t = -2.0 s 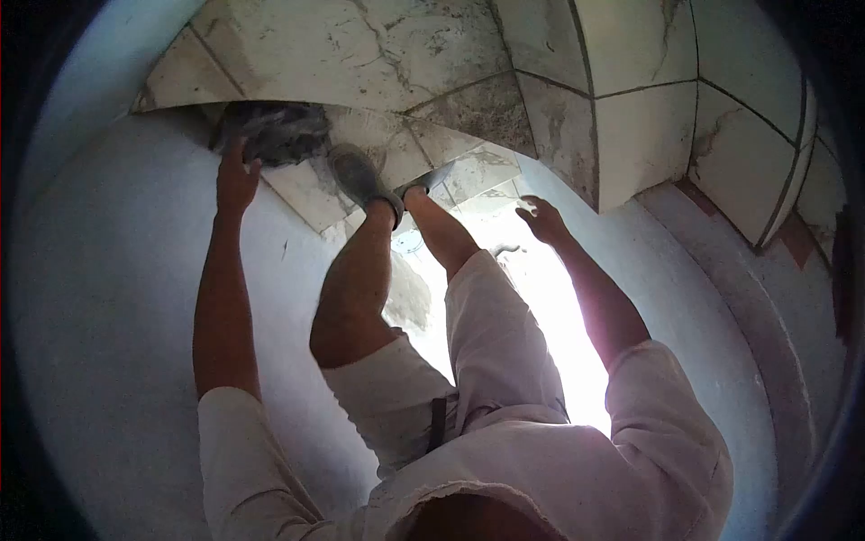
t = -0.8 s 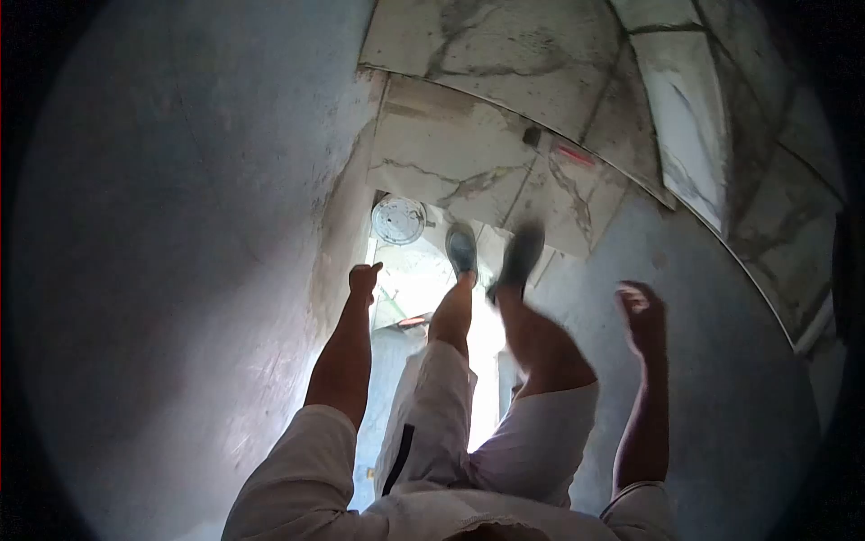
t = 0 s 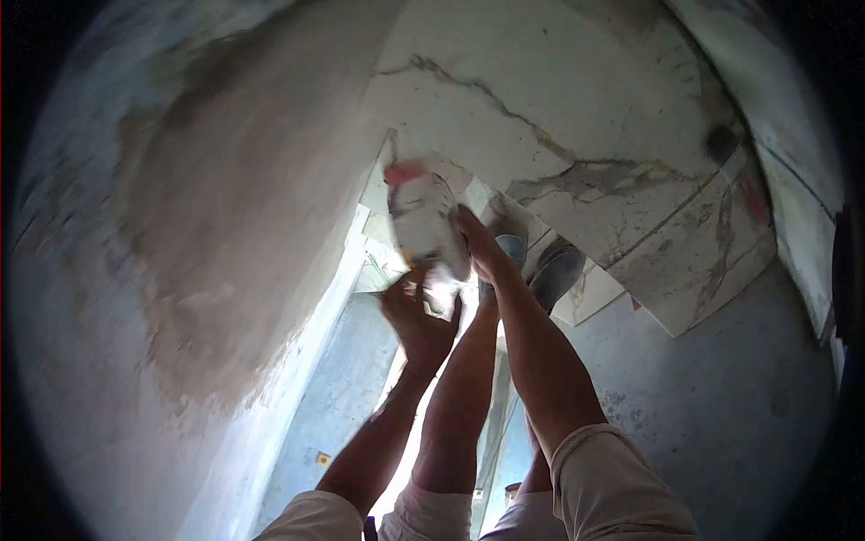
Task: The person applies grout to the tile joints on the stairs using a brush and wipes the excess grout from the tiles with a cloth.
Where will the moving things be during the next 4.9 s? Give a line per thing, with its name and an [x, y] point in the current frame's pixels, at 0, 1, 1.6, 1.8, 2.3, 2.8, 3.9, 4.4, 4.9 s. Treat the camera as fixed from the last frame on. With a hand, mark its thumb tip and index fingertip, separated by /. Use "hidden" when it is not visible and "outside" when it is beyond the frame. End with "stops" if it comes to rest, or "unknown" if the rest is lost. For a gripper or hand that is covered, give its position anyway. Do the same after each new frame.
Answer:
round grout container: [430, 227] [461, 118] stops
red grout spreader: [403, 173] [403, 173] [403, 173] [403, 173] [420, 223] [435, 203] [498, 183] stops
small metal putty knife: hidden [407, 248] [408, 242] [398, 221] [399, 209] [389, 172] [460, 121] stops
left hand: [461, 289]/[421, 271] [424, 313]/[403, 302] [414, 228]/[403, 229] [416, 219]/[403, 215] [417, 217]/[395, 202] [427, 199]/[399, 170] unknown
right hand: [458, 206]/[448, 206] [498, 249]/[462, 241] [566, 315]/[560, 304] [566, 321]/[561, 307] [577, 315]/[574, 301] [756, 228]/[774, 207] unknown

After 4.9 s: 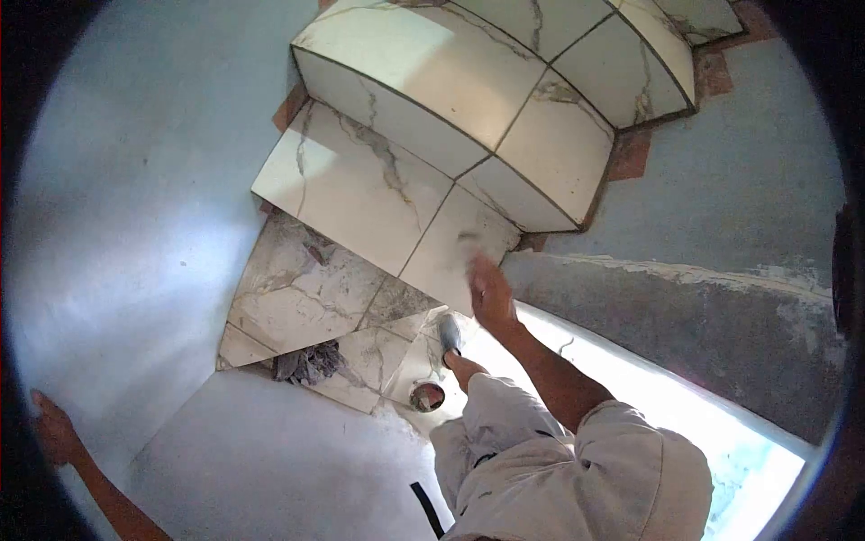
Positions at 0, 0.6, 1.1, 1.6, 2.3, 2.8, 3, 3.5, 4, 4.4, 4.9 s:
red-handled paintbrush: [473, 253] [500, 240] [512, 236] [511, 236] [449, 281] [471, 263] [467, 290] [477, 262] [493, 260] [473, 263] [397, 331]
right hand: [472, 275]/[471, 262] [500, 233]/[503, 232] [505, 223]/[509, 224] [489, 235]/[497, 229] [458, 289]/[457, 277] [466, 292]/[469, 276] [455, 307]/[458, 299] [461, 264]/[463, 268] [456, 260]/[468, 256] [453, 284]/[465, 266] [410, 348]/[402, 337]

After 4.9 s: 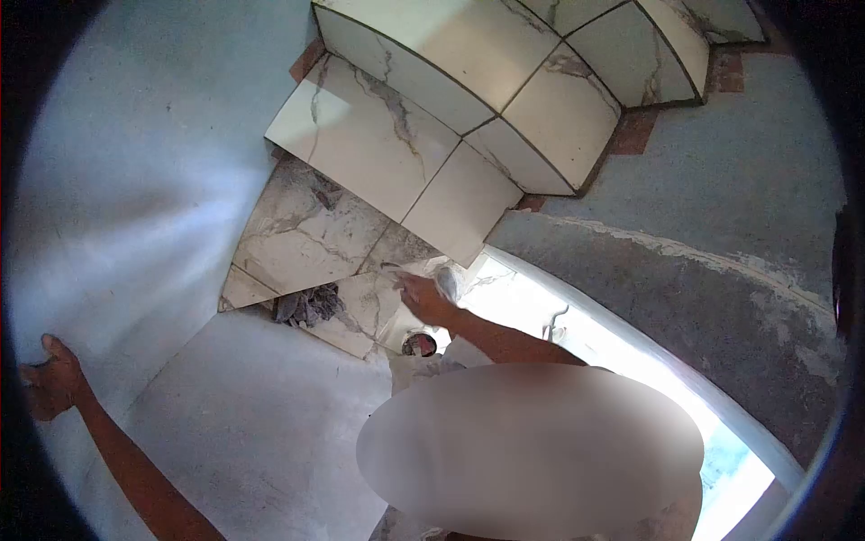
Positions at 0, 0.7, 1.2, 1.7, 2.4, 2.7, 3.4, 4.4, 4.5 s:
red-handled paintbrush: [396, 275] [435, 180] [456, 155] [407, 111] [328, 84] [304, 74] [319, 74] [284, 100] [256, 154]
right hand: [407, 291]/[400, 280] [425, 209]/[425, 199] [437, 166]/[438, 160] [401, 125]/[397, 117] [323, 93]/[322, 84] [305, 77]/[304, 77] [322, 63]/[316, 68] [273, 112]/[280, 114] [258, 142]/[258, 138]

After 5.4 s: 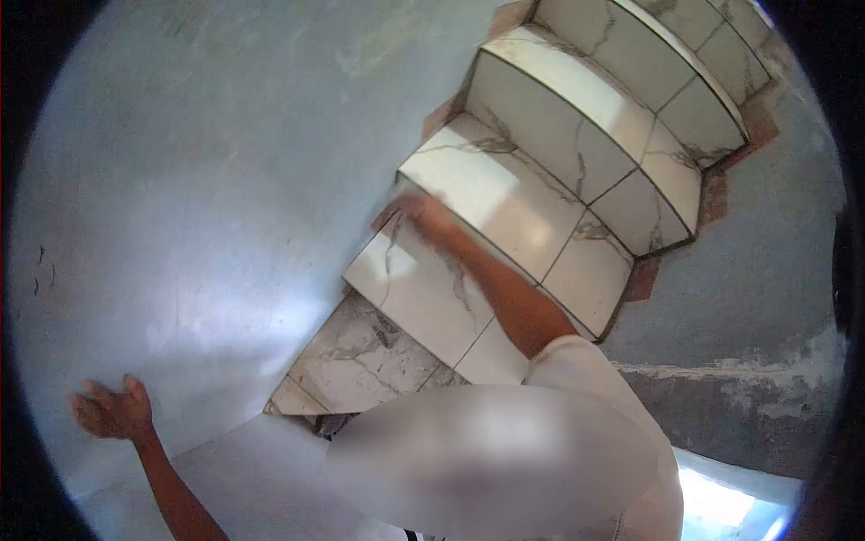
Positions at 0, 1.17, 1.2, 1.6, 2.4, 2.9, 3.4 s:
red-handled paintbrush: [403, 204] [519, 185] [531, 189] [576, 261] [510, 326] [602, 337] [491, 352]
right hand: [405, 206]/[401, 203] [485, 199]/[486, 198] [495, 192]/[496, 192] [505, 278]/[507, 274] [513, 330]/[514, 310] [590, 326]/[595, 324] [490, 351]/[497, 339]

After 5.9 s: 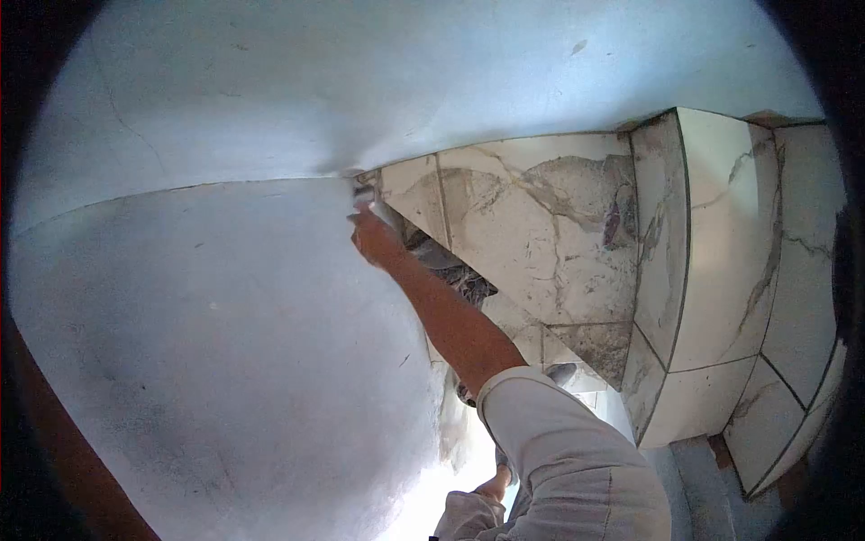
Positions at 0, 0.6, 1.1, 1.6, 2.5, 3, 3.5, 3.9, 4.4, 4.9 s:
gray cloth: [453, 273] [453, 273] [453, 273] [453, 273] [587, 237] [586, 243] [593, 222] [625, 211] [600, 193] [595, 183]

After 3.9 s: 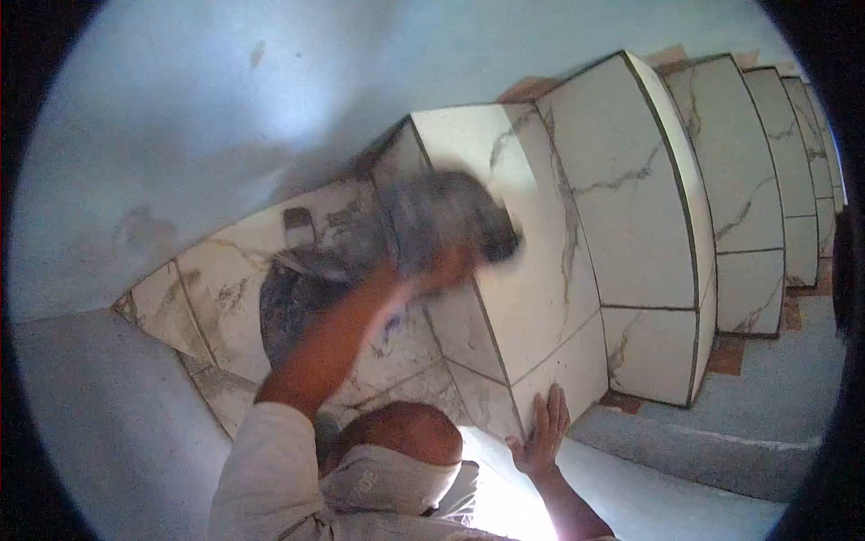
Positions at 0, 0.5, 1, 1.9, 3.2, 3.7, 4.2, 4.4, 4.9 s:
gray cloth: [378, 250] [348, 244] [334, 234] [322, 243] [320, 235] [306, 246] [330, 286] [315, 281] [308, 272]
left hand: [488, 254]/[477, 233] [451, 248]/[437, 228] [414, 164]/[407, 157] [393, 159]/[392, 171] [407, 173]/[400, 166] [389, 150]/[388, 157] [404, 272]/[412, 255] [414, 263]/[407, 252] [403, 223]/[402, 221]

